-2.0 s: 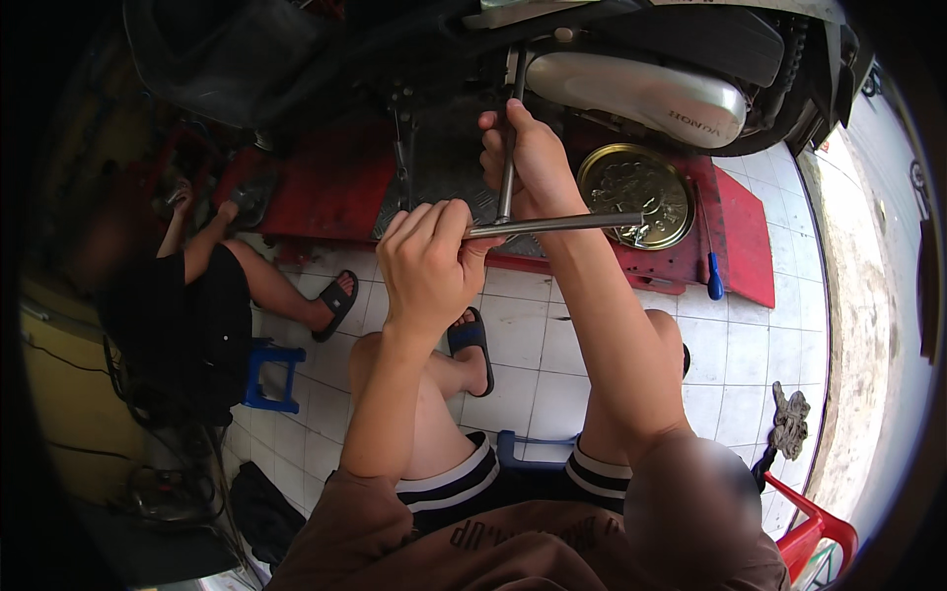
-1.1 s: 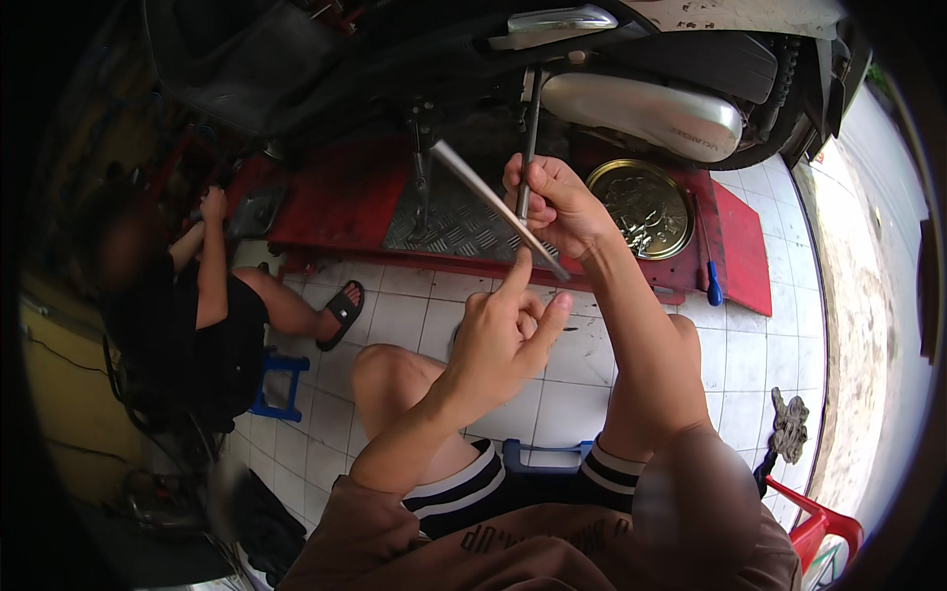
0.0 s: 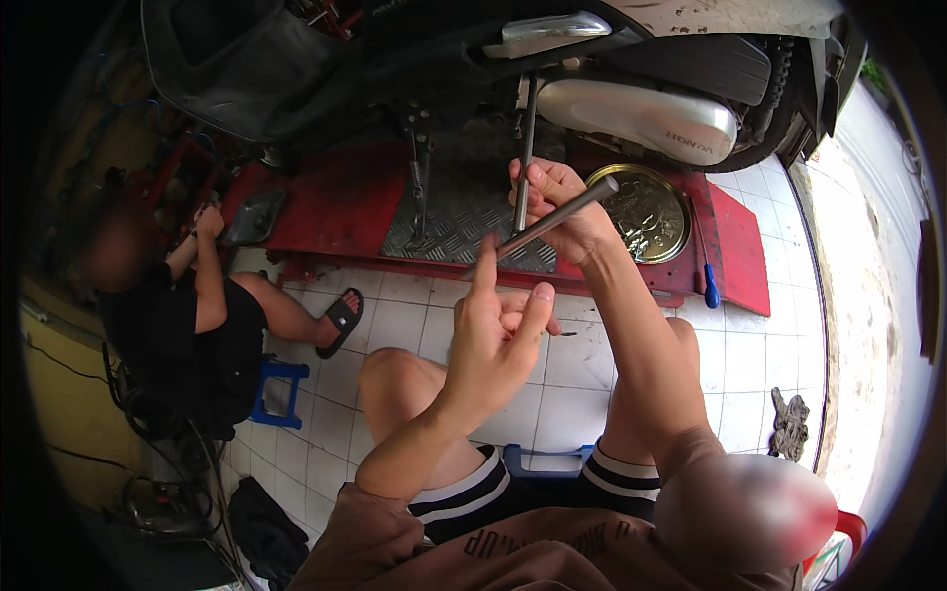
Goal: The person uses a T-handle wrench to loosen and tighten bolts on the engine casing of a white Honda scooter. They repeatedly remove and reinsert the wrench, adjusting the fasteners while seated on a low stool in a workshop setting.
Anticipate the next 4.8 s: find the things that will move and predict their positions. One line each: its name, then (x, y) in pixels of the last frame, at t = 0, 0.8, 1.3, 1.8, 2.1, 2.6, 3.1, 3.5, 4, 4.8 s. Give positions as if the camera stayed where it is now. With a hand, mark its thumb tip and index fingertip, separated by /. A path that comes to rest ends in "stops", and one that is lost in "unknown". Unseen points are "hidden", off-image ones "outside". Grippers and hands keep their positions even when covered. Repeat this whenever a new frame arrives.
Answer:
steel T-handle wrench: (524, 180) (533, 174) (532, 187) (534, 183) (526, 174) (588, 199) (667, 202) (735, 228) (726, 250) (683, 229)
small steel bolt: hidden hidden hidden hidden hidden hidden hidden (563, 113) (591, 126) (624, 144)
left hand: (546, 295)/(496, 227) (557, 308)/(502, 232) (580, 321)/(540, 247) (565, 299)/(512, 236) (575, 315)/(526, 258) (494, 166)/(501, 194) (536, 73)/(521, 68) (565, 113)/(559, 117) (621, 230)/(616, 229) (598, 136)/(608, 137)
right hand: (534, 165)/(515, 175) (544, 152)/(506, 151) (546, 148)/(498, 149) (547, 146)/(503, 146) (549, 140)/(503, 139) (594, 164)/(586, 192) (667, 176)/(668, 203) (726, 192)/(721, 218) (726, 235)/(735, 260) (676, 217)/(682, 237)

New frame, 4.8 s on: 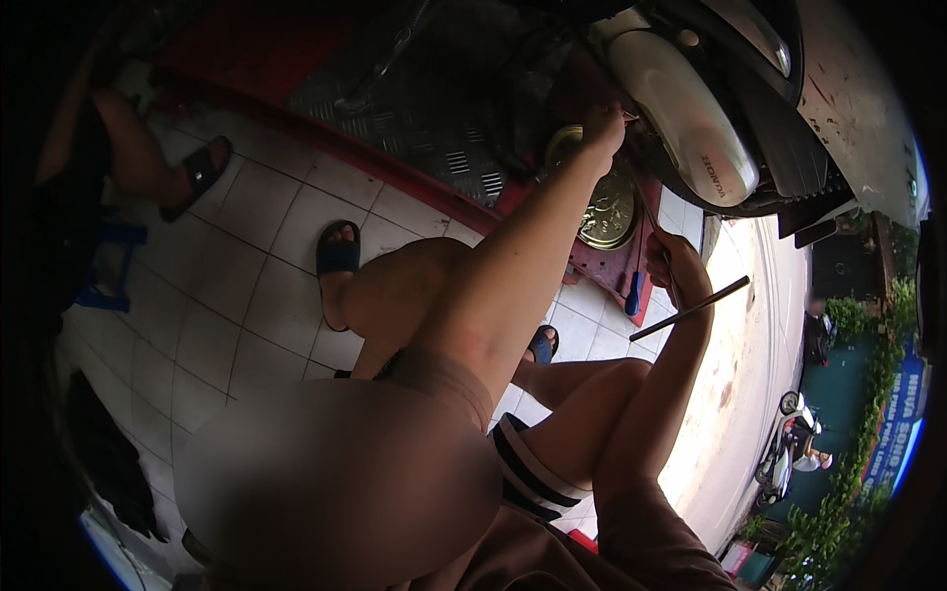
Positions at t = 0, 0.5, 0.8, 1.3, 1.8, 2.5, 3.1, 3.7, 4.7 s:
steel T-handle wrench: (657, 236) (661, 217) (652, 211) (656, 223) (604, 249) (568, 345) (567, 357) (600, 308) (651, 262)
small steel bolt: (629, 117) (628, 107) (622, 103) (572, 116) (474, 95) hidden hidden hidden (533, 177)
left hand: (609, 93)/(616, 99) (620, 91)/(630, 98) (618, 92)/(624, 99) (573, 100)/(574, 106) (486, 100)/(470, 103) (496, 99)/(481, 101) (518, 113)/(503, 114) (517, 105)/(505, 106) (545, 193)/(538, 185)
right hand: (655, 220)/(654, 243) (660, 204)/(656, 226) (655, 200)/(648, 218) (649, 196)/(651, 217) (603, 237)/(596, 263) (568, 348)/(567, 379) (567, 355)/(568, 385) (602, 315)/(600, 342) (659, 272)/(657, 287)

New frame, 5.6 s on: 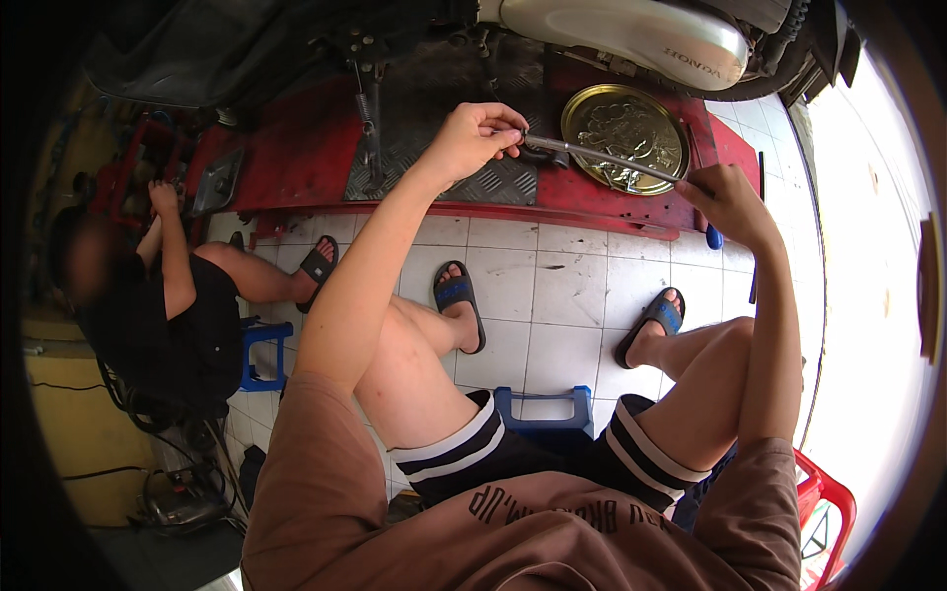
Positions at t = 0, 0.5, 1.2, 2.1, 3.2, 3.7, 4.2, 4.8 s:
steel T-handle wrench: (658, 176) (653, 173) (660, 177) (591, 218) (644, 207) (648, 204) (651, 202) (657, 195)
small steel bolt: (518, 137) (518, 136) (518, 141) (545, 82) (631, 65) stops
left hand: (517, 135)/(526, 130) (516, 141)/(523, 133) (517, 145)/(518, 142) (546, 86)/(550, 86) (628, 70)/(630, 73) stops
right hand: (681, 185)/(696, 198) (676, 183)/(691, 196) (679, 186)/(691, 195) (581, 231)/(583, 245) (636, 212)/(629, 219) (638, 201)/(632, 211) (640, 200)/(635, 211) (652, 202)/(646, 213)

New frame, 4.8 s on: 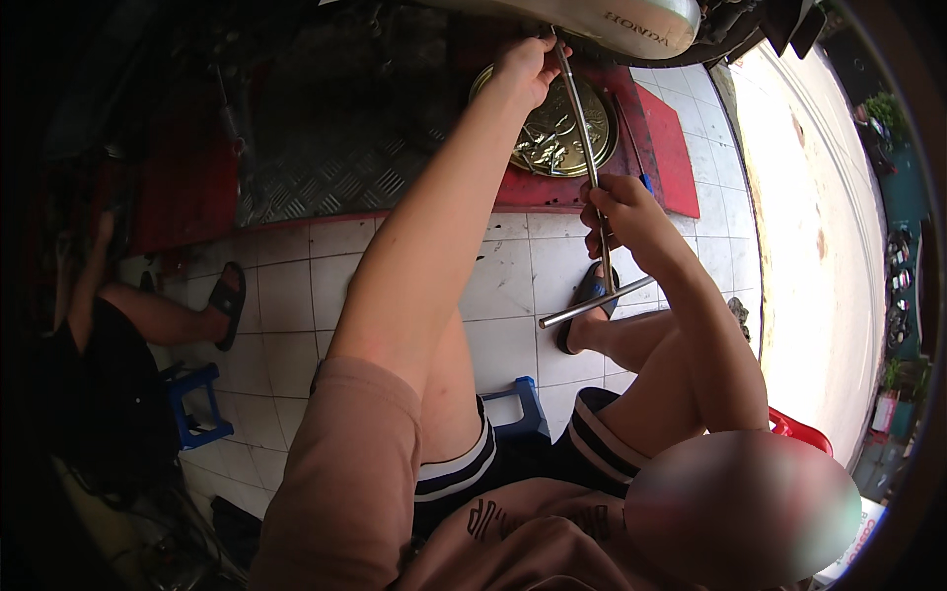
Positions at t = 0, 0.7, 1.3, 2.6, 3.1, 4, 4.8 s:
steel T-handle wrench: (593, 180) (607, 171) (573, 168) (562, 175) (550, 157) (560, 160) (561, 162)
left hand: (551, 35)/(554, 35) (546, 32)/(549, 29) (560, 93)/(580, 102) (565, 322)/(550, 250) (549, 269)/(524, 223) (570, 330)/(535, 247) (565, 346)/(558, 260)
right hand: (591, 191)/(583, 203) (607, 173)/(596, 186) (577, 138)/(561, 149) (548, 175)/(530, 178) (545, 144)/(520, 152) (539, 192)/(556, 207) (543, 181)/(553, 188)

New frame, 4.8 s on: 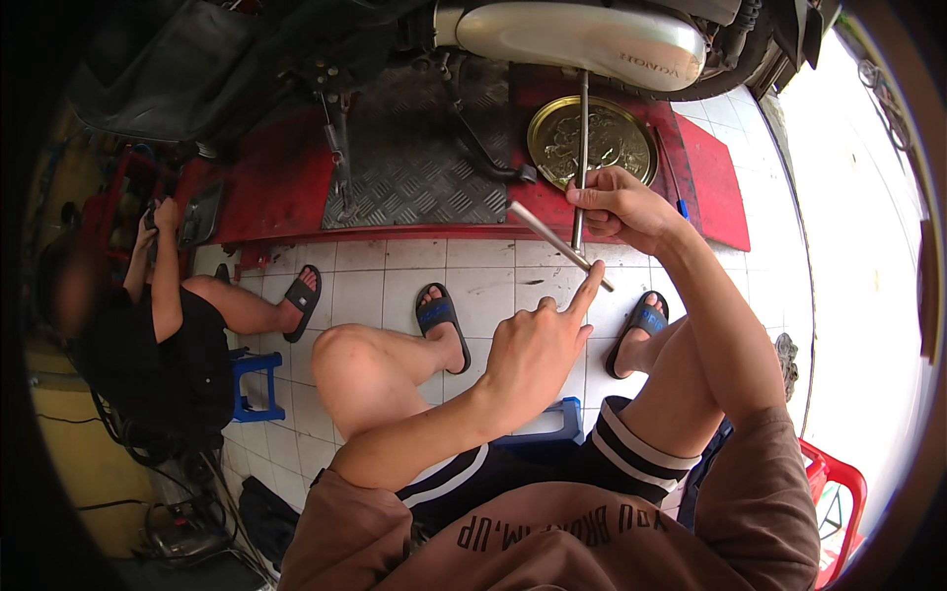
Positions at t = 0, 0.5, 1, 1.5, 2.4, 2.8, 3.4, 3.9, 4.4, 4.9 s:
steel T-handle wrench: (580, 177) (593, 177) (596, 177) (580, 178) (609, 178) (611, 177) (611, 176) (615, 175) (622, 184) (644, 182)
left hand: (586, 334)/(578, 256) (581, 308)/(549, 230) (639, 315)/(634, 228) (606, 260)/(614, 262) (612, 246)/(636, 261) (619, 249)/(637, 269) (614, 259)/(629, 289) (624, 247)/(611, 289) (653, 265)/(626, 291) (559, 185)/(550, 177)
right hand: (567, 193)/(577, 200) (578, 173)/(601, 192) (585, 166)/(582, 185) (569, 169)/(579, 189) (601, 175)/(604, 195) (604, 178)/(608, 198) (602, 171)/(618, 193) (604, 166)/(617, 191) (606, 172)/(614, 197) (644, 190)/(654, 198)

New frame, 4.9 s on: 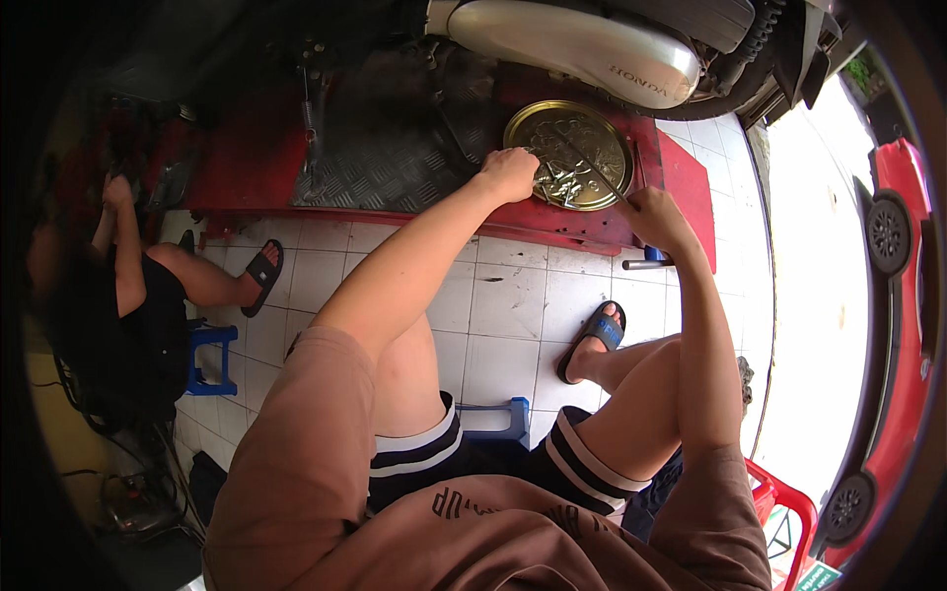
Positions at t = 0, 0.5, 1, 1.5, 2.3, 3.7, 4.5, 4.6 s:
steel T-handle wrench: (618, 197) (632, 188) (620, 163) (574, 157) (570, 161) (541, 205) (547, 177) (544, 176)
small steel bolt: hidden hidden (508, 126) (456, 117) (452, 121) (520, 64) hidden hidden
left hand: (533, 189)/(525, 180) (539, 178)/(542, 175) (504, 135)/(506, 127) (450, 120)/(456, 114) (446, 118)/(456, 118) (524, 105)/(527, 66) (521, 88)/(539, 93) (526, 88)/(546, 103)
right hand: (618, 204)/(627, 214) (631, 195)/(647, 206) (629, 169)/(648, 188) (593, 165)/(613, 177) (583, 169)/(603, 179) (532, 224)/(524, 228) (537, 177)/(517, 177) (534, 173)/(514, 173)

